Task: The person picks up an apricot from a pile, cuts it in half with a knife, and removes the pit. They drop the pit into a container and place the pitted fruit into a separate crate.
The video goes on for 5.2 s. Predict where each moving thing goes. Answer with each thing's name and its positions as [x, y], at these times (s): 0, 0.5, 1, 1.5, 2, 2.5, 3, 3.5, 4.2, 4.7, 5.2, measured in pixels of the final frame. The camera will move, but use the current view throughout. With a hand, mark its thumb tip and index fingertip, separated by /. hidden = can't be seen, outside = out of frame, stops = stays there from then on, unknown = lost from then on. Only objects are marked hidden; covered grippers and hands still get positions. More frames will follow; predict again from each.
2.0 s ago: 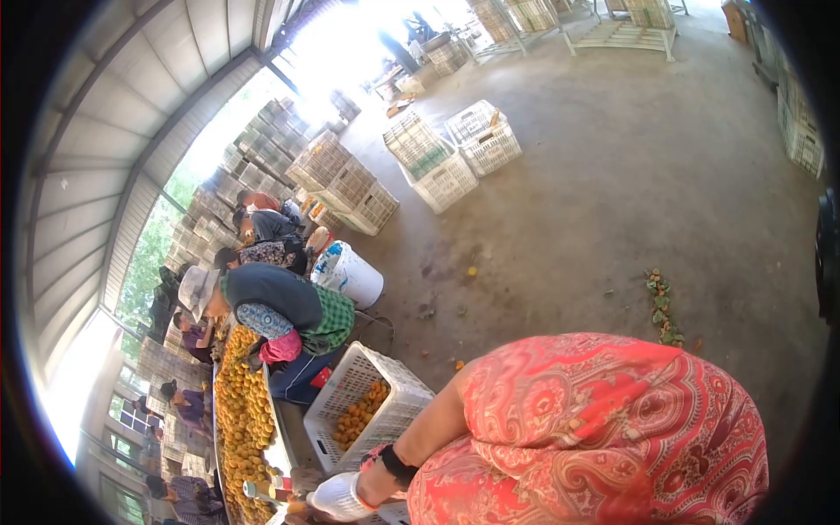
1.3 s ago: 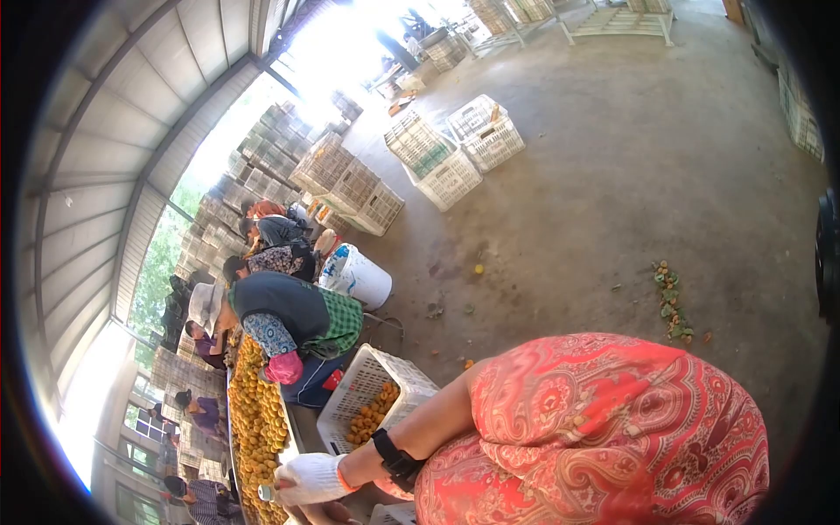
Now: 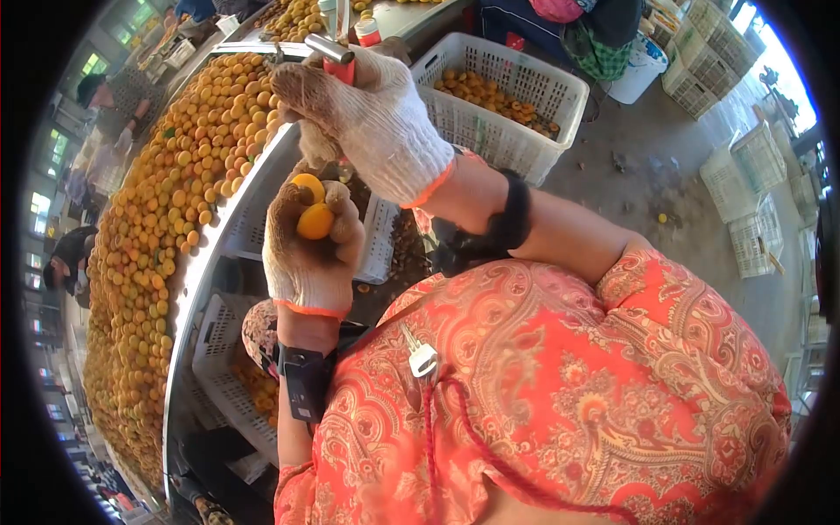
red-handled pitting knife: [336, 58] [397, 29] [449, 25] [421, 39] [405, 40] [364, 81] [321, 124] [347, 150] [330, 167] [276, 179] [263, 204]
apricot: [311, 207] [383, 206] [387, 190] [376, 184] [356, 179] [319, 196] [227, 261] hidden hidden hidden hidden
apricot: hidden hidden hidden hidden hidden hidden hidden hidden hidden [231, 182] [224, 203]
left hand: [286, 181]/[312, 185] [372, 157]/[395, 162] [364, 148]/[388, 155] [341, 148]/[387, 173] [347, 153]/[370, 165] [319, 172]/[334, 179] [205, 238]/[225, 239] [160, 328]/[161, 326] [224, 192]/[224, 181] [231, 194]/[230, 168] [226, 208]/[218, 192]
right hand: [278, 85]/[293, 109] [350, 23]/[345, 50] [405, 20]/[392, 52] [373, 36]/[386, 69] [363, 26]/[367, 72] [343, 69]/[355, 99] [294, 127]/[307, 141] [325, 150]/[337, 157] [329, 186]/[334, 186] [271, 196]/[285, 200] [262, 229]/[282, 222]

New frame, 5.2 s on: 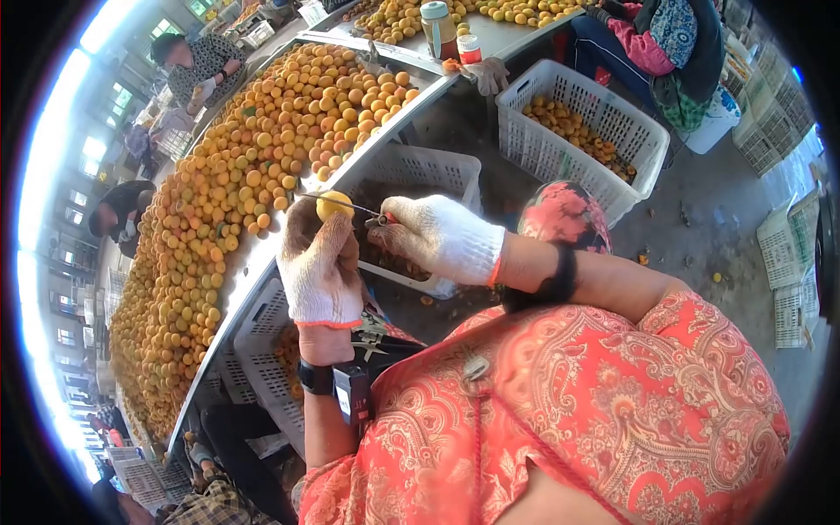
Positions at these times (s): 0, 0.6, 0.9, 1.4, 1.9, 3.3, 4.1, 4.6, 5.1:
red-handled pitting knife: [378, 217] [376, 212] [379, 220] [379, 210] [379, 207] [379, 155] [377, 172] [403, 172] [394, 232]
apricot: [335, 207] [340, 197] [351, 202] [355, 200] [360, 195] hidden hidden [366, 215] [349, 216]
left hand: [338, 214]/[327, 194] [319, 198]/[335, 187] [345, 203]/[349, 196] [346, 202]/[369, 199] [337, 192]/[362, 188] [385, 192]/[411, 190] [377, 202]/[412, 204] [371, 232]/[366, 207] [359, 232]/[346, 206]
right hand: [376, 243]/[394, 238] [375, 235]/[394, 224] [378, 244]/[394, 237] [385, 234]/[388, 230] [380, 224]/[385, 221] [372, 180]/[387, 178] [377, 194]/[395, 187] [400, 197]/[411, 194] [400, 253]/[409, 244]

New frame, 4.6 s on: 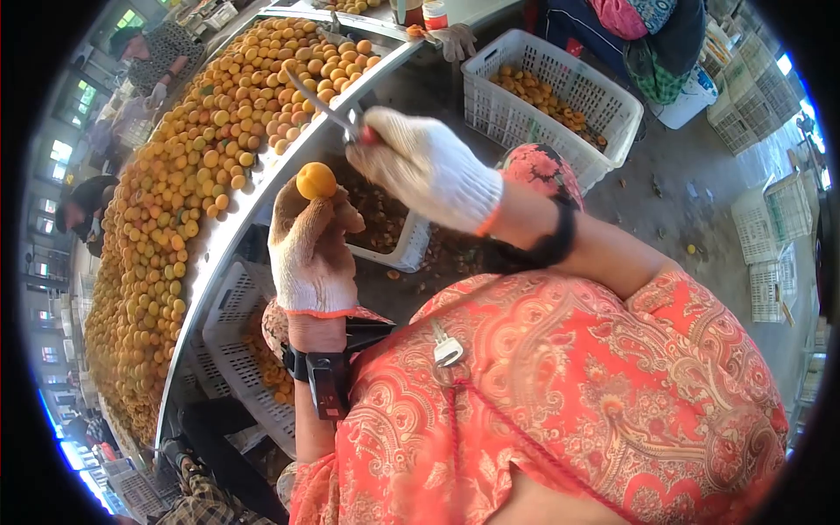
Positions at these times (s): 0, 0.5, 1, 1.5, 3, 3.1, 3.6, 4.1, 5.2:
red-handled pitting knife: [354, 129] [347, 197] [351, 207] [348, 195] [470, 47] [481, 46] [450, 80] [402, 128] [474, 42]
apricot: [316, 181] [297, 182] [298, 183] [294, 175] [367, 188] [373, 187] [370, 185] hidden [403, 206]
left hand: [321, 199]/[317, 173] [307, 199]/[294, 172] [307, 202]/[298, 174] [303, 185]/[293, 157] [367, 193]/[369, 170] [381, 192]/[374, 173] [392, 173]/[385, 174] [390, 186]/[397, 180] [394, 189]/[411, 178]
right hand: [351, 157]/[364, 153] [354, 220]/[364, 210] [348, 231]/[361, 236] [346, 222]/[368, 209] [364, 50]/[386, 90] [377, 45]/[394, 90] [333, 88]/[369, 113] [316, 139]/[351, 162] [421, 27]/[440, 81]

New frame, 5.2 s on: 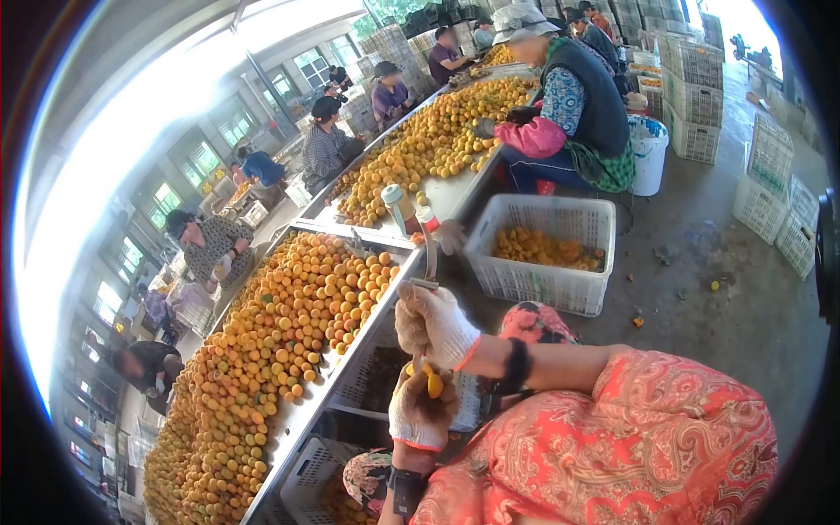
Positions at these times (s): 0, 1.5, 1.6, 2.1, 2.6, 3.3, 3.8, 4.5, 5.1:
red-handled pitting knife: [428, 282] [419, 352] [417, 349] [407, 368] [414, 346] [416, 341] [417, 335] [407, 371] [408, 340]
apricot: [425, 378] [407, 374] [407, 374] [420, 400] [424, 396] [417, 390] [420, 385] [424, 406] [383, 405]
left hand: [417, 370]/[426, 361] [385, 380]/[396, 367] [382, 380]/[400, 369] [382, 370]/[398, 371] [391, 371]/[405, 360] [398, 373]/[416, 364] [404, 365]/[418, 362] [392, 373]/[405, 368] [365, 387]/[383, 384]
right hand: [400, 285]/[419, 310] [415, 371]/[413, 359] [415, 366]/[412, 356] [405, 382]/[394, 366] [406, 362]/[408, 354] [403, 359]/[407, 364] [404, 355]/[409, 352] [413, 386]/[413, 364] [404, 357]/[401, 344]

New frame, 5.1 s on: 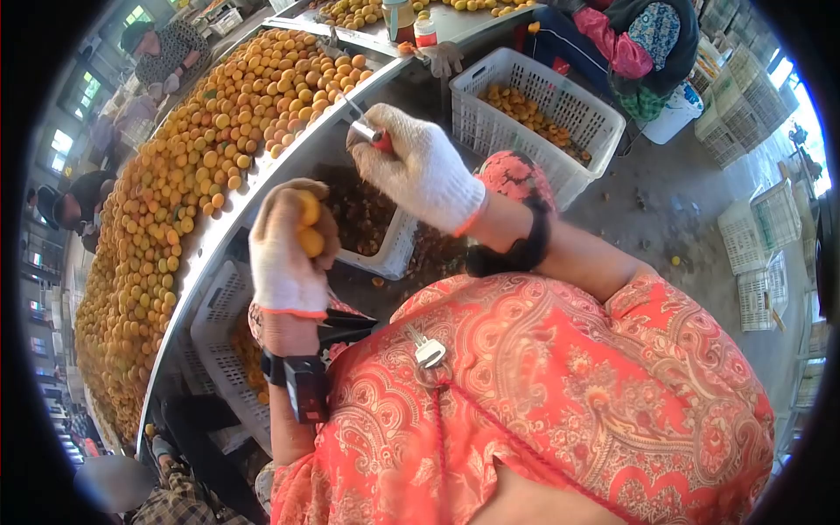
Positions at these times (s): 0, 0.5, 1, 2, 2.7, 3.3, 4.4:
red-handled pitting knife: [371, 131] [364, 154] [359, 167] [374, 157] [333, 194] [344, 201] [349, 200]
apricot: [308, 223] [229, 293] hidden hidden hidden hidden hidden
apricot: hidden hidden hidden [242, 181] [286, 183] [298, 185] [284, 186]
left hand: [289, 191]/[316, 191] [202, 282]/[224, 268] [173, 263]/[173, 258] [245, 188]/[245, 180] [288, 197]/[282, 164] [310, 194]/[293, 170] [291, 192]/[287, 178]
right hand: [358, 155]/[359, 136] [355, 179]/[361, 165] [354, 188]/[359, 179] [371, 172]/[376, 165] [325, 212]/[344, 213] [340, 224]/[357, 221] [338, 223]/[356, 217]

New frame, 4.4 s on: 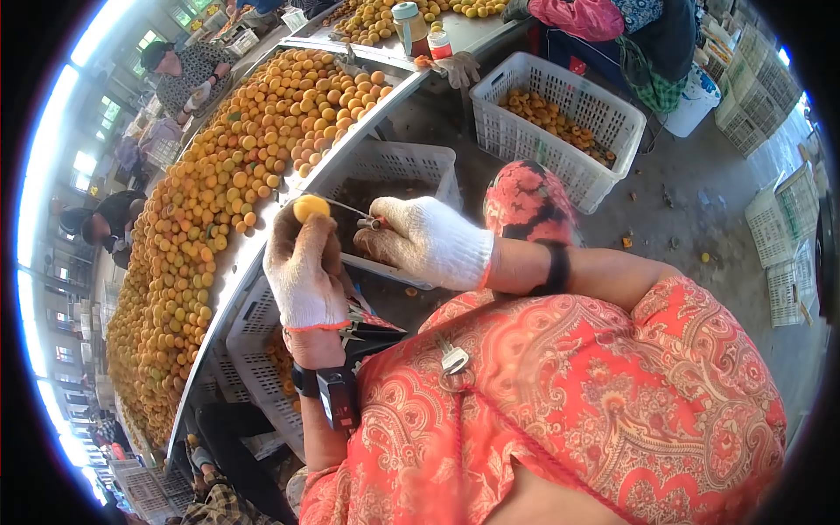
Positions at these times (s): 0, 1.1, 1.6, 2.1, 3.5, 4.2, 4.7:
apricot: [311, 210] [326, 202] [324, 203] [333, 199] [334, 199] [346, 201] [342, 204]
left hand: [318, 216]/[313, 203] [327, 209]/[324, 195] [326, 206]/[322, 192] [330, 197]/[333, 191] [318, 207]/[347, 195] [343, 197]/[355, 194] [337, 197]/[341, 197]
right hand: [363, 244]/[381, 236] [366, 243]/[383, 233] [367, 243]/[388, 238] [374, 240]/[390, 238] [375, 238]/[388, 233] [379, 236]/[394, 234] [373, 242]/[390, 239]

